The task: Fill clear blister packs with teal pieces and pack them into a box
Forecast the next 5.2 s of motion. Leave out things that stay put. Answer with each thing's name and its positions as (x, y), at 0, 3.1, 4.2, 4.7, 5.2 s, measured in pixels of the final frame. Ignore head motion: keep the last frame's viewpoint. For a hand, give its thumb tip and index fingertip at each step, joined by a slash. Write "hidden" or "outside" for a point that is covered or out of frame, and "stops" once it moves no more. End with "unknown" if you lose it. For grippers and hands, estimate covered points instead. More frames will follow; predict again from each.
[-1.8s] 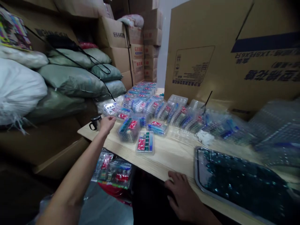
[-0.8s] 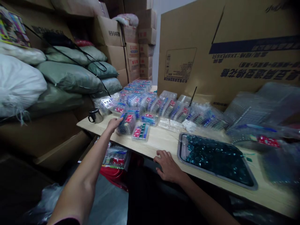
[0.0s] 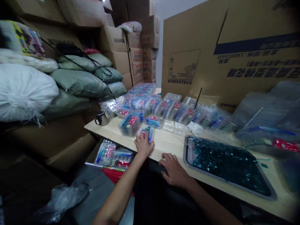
left hand: (154, 142)/(148, 133) (139, 125)/(131, 116) (139, 125)/(132, 116) (139, 126)/(130, 117) (136, 125)/(130, 116)

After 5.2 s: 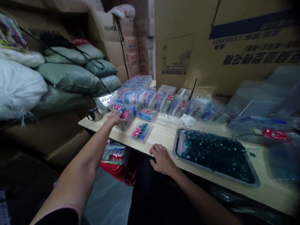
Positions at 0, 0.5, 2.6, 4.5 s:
left hand: (128, 120)/(122, 112) (148, 137)/(139, 128) (128, 102)/(125, 103) (120, 111)/(118, 114)

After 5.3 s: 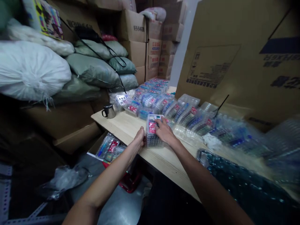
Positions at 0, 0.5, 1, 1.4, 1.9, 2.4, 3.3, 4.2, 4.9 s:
stack of filled blister packs: (154, 131) (166, 134) (166, 143) (160, 142) (159, 142) (158, 141) (158, 140) (139, 133) (134, 121)
left hand: (142, 125)/(148, 131) (153, 130)/(153, 136) (155, 134)/(155, 138) (156, 132)/(152, 134) (160, 131)/(153, 133) (162, 134)/(152, 127) (168, 134)/(153, 124) (134, 134)/(134, 133) unknown
right hand: (156, 127)/(154, 120) (178, 133)/(175, 125) (181, 140)/(176, 135) (175, 139)/(174, 135) (176, 139)/(174, 133) (175, 139)/(175, 134) (176, 139)/(175, 134) (136, 131)/(139, 122) (134, 136)/(137, 124)

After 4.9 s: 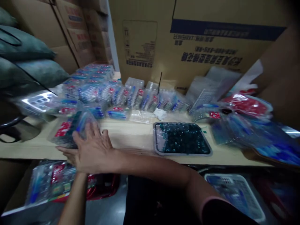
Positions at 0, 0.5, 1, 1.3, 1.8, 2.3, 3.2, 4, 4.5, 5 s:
stack of filled blister packs: (74, 130) (75, 123) stops
clear blister tray: hidden (148, 143) (142, 138) (145, 140) stops
small teal piece: hidden hidden hidden hidden hidden (174, 130) (143, 131) (148, 130) stops
small teal piece: hidden hidden hidden hidden hidden hidden hidden (164, 132) (164, 132) (148, 132)
right hand: (74, 152)/(74, 134) (172, 152)/(166, 146) (182, 146)/(177, 140) (183, 146)/(176, 142) (181, 141)/(176, 139) (173, 134)/(171, 131) (170, 141)/(166, 139) (166, 136)/(164, 132) (167, 135)/(164, 131) (171, 138)/(166, 134)

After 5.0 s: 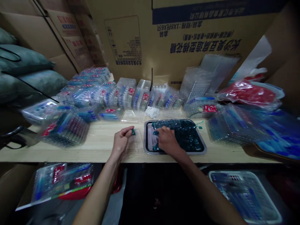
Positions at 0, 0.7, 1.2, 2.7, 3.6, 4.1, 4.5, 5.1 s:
small teal piece: hidden hidden hidden (150, 135) (132, 137) (126, 135) (120, 134) (112, 132)
small teal piece: hidden hidden hidden hidden hidden hidden (142, 137) (111, 135)
left hand: (135, 132)/(134, 128) (133, 137)/(137, 137) (155, 134)/(156, 131) (152, 138)/(154, 132) (134, 136)/(134, 133) (135, 141)/(139, 140) (142, 137)/(145, 135) (131, 137)/(132, 134)
right hand: (160, 138)/(155, 134) (163, 139)/(159, 136) (167, 135)/(162, 133) (154, 139)/(152, 137) (158, 138)/(154, 135) (161, 142)/(156, 141) (158, 139)/(155, 138) (157, 149)/(153, 146)

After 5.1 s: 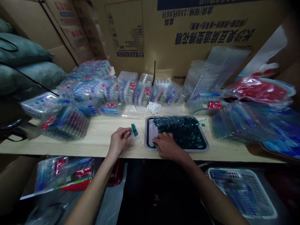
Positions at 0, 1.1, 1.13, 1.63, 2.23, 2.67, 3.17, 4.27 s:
clear blister tray: (131, 134) (131, 134) (131, 134) (131, 134) (110, 127) (107, 127) stops
clear blister tray: hidden hidden hidden hidden (176, 114) (159, 112) (132, 137) (129, 135)
small teal piece: hidden (142, 132) (139, 133) (137, 138) (122, 136) (110, 134) stops
left hand: (132, 132)/(133, 129) (142, 134)/(140, 131) (139, 134)/(138, 131) (139, 141)/(141, 143) (112, 133)/(114, 131) (143, 118)/(142, 118) (124, 135)/(121, 127) (155, 124)/(154, 123)
right hand: (158, 145)/(154, 142) (155, 136)/(151, 129) (155, 135)/(152, 129) (159, 137)/(154, 136) (178, 118)/(183, 107) (177, 107)/(173, 102) (167, 134)/(161, 128) (155, 128)/(153, 125)

